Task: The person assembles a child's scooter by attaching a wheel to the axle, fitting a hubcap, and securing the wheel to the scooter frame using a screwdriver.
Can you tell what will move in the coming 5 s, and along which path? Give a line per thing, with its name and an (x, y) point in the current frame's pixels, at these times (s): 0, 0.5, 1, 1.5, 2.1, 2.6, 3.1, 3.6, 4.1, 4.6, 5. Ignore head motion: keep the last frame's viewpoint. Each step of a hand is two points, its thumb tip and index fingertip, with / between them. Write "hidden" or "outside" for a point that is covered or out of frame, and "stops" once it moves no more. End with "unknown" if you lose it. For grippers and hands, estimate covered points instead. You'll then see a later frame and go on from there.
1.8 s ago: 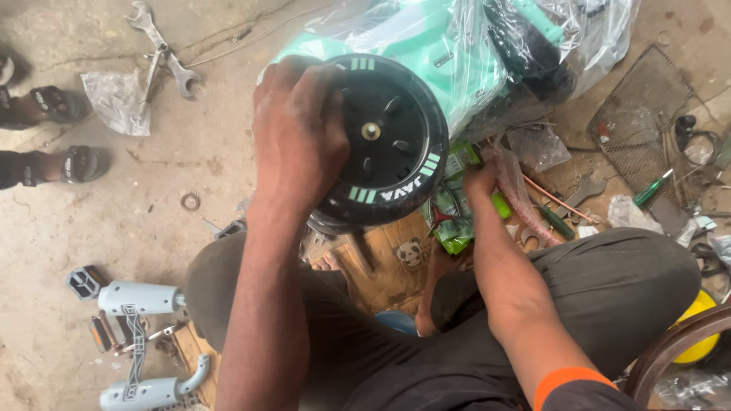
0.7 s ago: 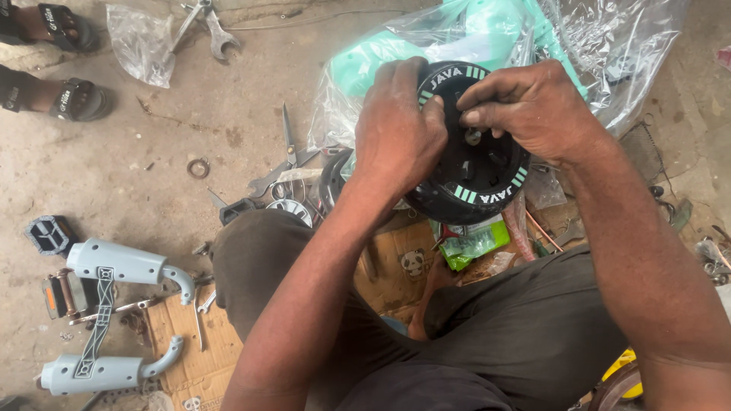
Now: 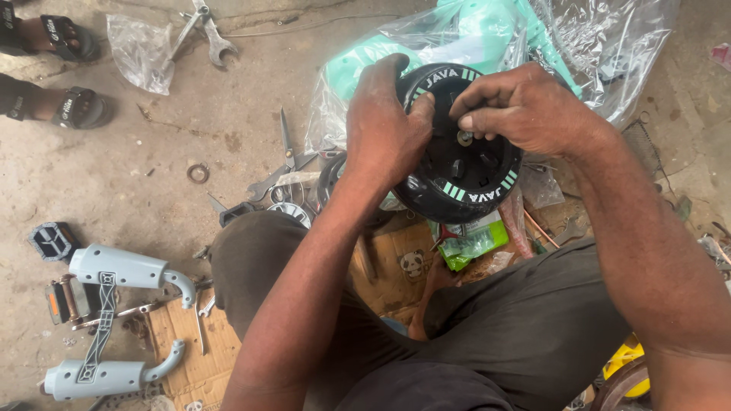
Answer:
black JAVA wheel: (459, 143) (467, 135) (474, 155) (479, 156) (476, 154) (471, 153) (471, 153) (471, 153) (478, 155) stops
small metal axle fastener: (463, 129) (474, 131) (483, 152) (484, 151) (482, 150) (477, 148) (476, 144) (474, 144) (474, 148) (482, 146) (485, 148)
left hand: (426, 95)/(399, 58) (428, 94)/(415, 59) (467, 152)/(481, 139) (476, 141)/(485, 138) (470, 143)/(483, 133) (468, 141)/(482, 133) (467, 139)/(478, 136) (467, 139)/(482, 137) (463, 119)/(483, 102) (471, 141)/(497, 115) (471, 150)/(493, 119)
right hand: (464, 126)/(456, 115) (490, 116)/(477, 113) (486, 165)/(499, 142) (491, 166)/(498, 153) (495, 164)/(500, 147) (478, 163)/(481, 129) (481, 153)/(476, 140) (475, 137)/(481, 124) (486, 157)/(485, 145) (489, 151)/(491, 135) (492, 156)/(491, 145)

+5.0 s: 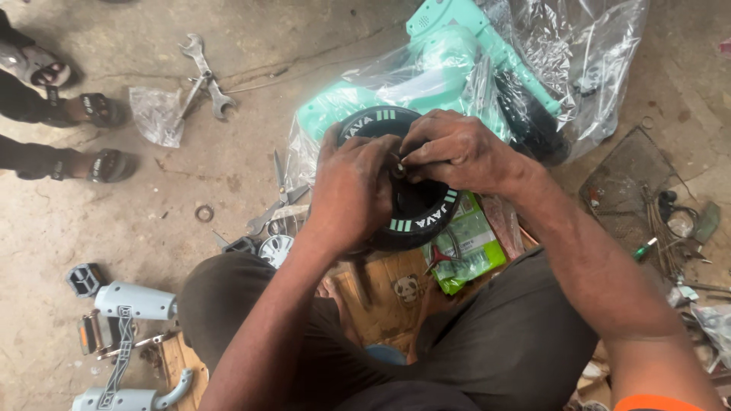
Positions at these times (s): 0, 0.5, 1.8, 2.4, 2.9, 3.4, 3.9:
black JAVA wheel: (396, 176) (392, 171) (386, 173) (387, 173) (383, 167) (382, 167) (401, 150)
small metal axle fastener: (401, 167) (398, 164) (396, 165) (394, 161) (387, 159) hidden hidden
left hand: (382, 169)/(396, 139) (383, 171)/(391, 149) (383, 162)/(391, 153) (382, 169)/(378, 135) (379, 164)/(373, 148) (376, 133)/(370, 126) (404, 141)/(398, 115)
right hand: (414, 174)/(408, 163) (401, 168)/(405, 158) (409, 170)/(407, 161) (399, 173)/(397, 156) (398, 169)/(392, 150) (401, 158)/(389, 146) (418, 127)/(417, 120)

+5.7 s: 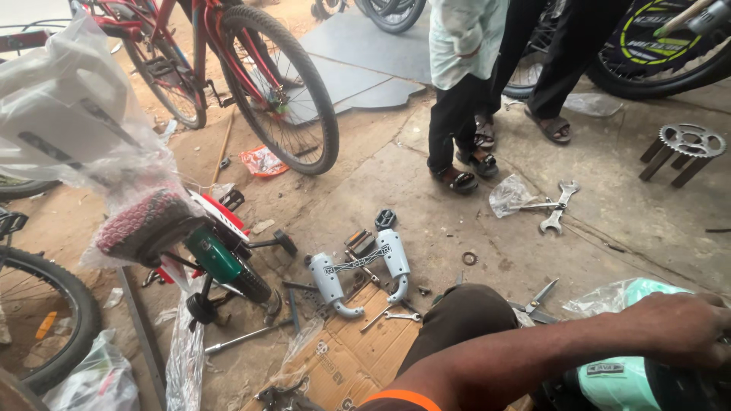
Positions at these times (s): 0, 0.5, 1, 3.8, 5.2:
black JAVA wheel: (691, 377) outside outside outside outside
left hand: outside outside outside (677, 267)/(673, 254) (726, 372)/outside

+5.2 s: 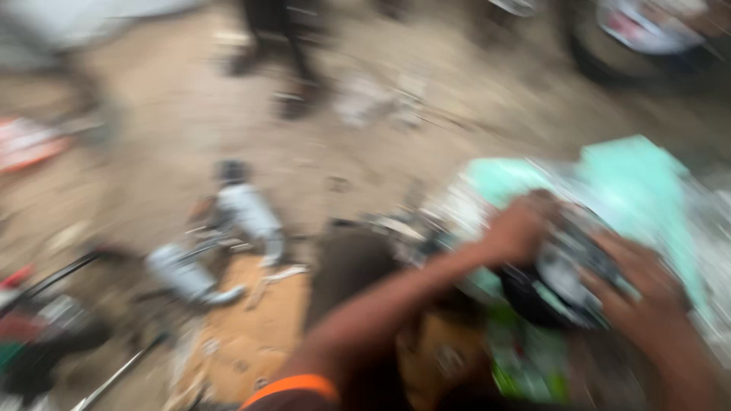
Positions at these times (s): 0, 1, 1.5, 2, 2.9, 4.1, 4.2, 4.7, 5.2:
black JAVA wheel: (565, 268) (547, 278) (542, 277) (541, 277) (539, 279) (542, 275) (543, 275) (546, 273) (541, 280)
gray plastic hubcap: (577, 265) (607, 271) (574, 273) (570, 273) (572, 272) (567, 272) (569, 273) (568, 272) (567, 278)
left hand: (551, 227)/(569, 205) (540, 212)/(523, 203) (547, 225)/(517, 205) (547, 227)/(520, 208) (554, 235)/(522, 206) (552, 231)/(524, 201) (557, 234)/(529, 199) (551, 251)/(522, 197) (554, 269)/(539, 201)
right hand: (582, 273)/(592, 235) (606, 290)/(614, 261) (574, 296)/(568, 275) (583, 296)/(569, 271) (557, 300)/(569, 266) (542, 320)/(551, 276) (539, 319)/(551, 277) (548, 310)/(565, 269) (550, 321)/(598, 244)

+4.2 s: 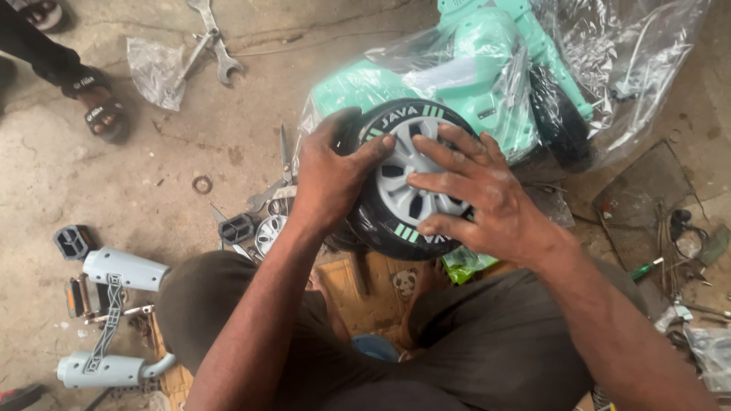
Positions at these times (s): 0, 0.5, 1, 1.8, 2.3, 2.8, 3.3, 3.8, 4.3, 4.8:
gray plastic hubcap: (425, 172) (423, 171) (427, 178) (413, 162) (418, 163) (418, 170) (420, 176) (417, 177) (420, 186) (423, 186)
mint green scooter body in plastic wrap: (459, 78) (459, 78) (459, 78) (468, 74) (469, 77) (469, 80) (462, 80) (467, 85) (468, 72) (448, 65)
left hand: (390, 140)/(356, 108) (395, 161)/(347, 110) (399, 185)/(362, 107) (380, 145)/(350, 106) (384, 144)/(357, 104) (399, 129)/(379, 92) (399, 186)/(341, 125) (395, 186)/(342, 127) (399, 189)/(349, 136) (407, 194)/(350, 151)
right hand: (419, 234)/(410, 186) (422, 223)/(418, 171) (431, 230)/(447, 117) (451, 136)/(438, 112) (466, 149)/(447, 104) (464, 180)/(459, 122) (464, 188)/(458, 131) (459, 150)/(444, 128) (455, 165)/(443, 123) (443, 155)/(424, 123)

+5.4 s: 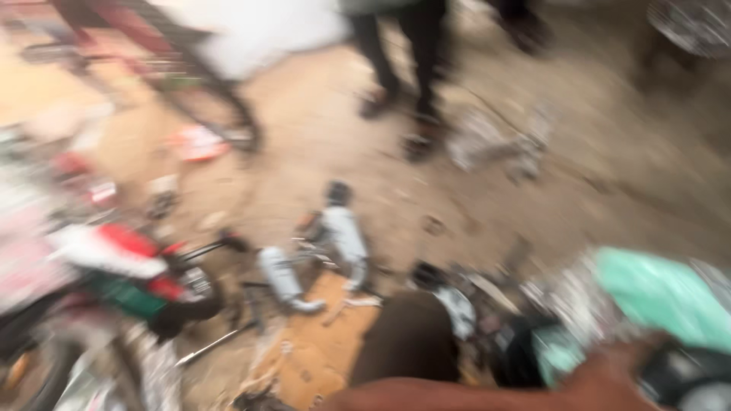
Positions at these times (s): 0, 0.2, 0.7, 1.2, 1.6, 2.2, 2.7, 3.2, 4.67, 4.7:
black JAVA wheel: (691, 377) (671, 336) outside outside outside outside outside outside stops
mint green scooter body in plastic wrap: (662, 297) (644, 278) (715, 307) outside outside outside outside outside outside outside
left hand: outside/(659, 336) (684, 367)/(665, 307) (712, 400)/(669, 311) outside/(659, 327) (692, 408)/(652, 324) (692, 408)/(649, 326) (663, 295)/(641, 287) outside/(644, 322) outside/(657, 318) outside/(664, 317)

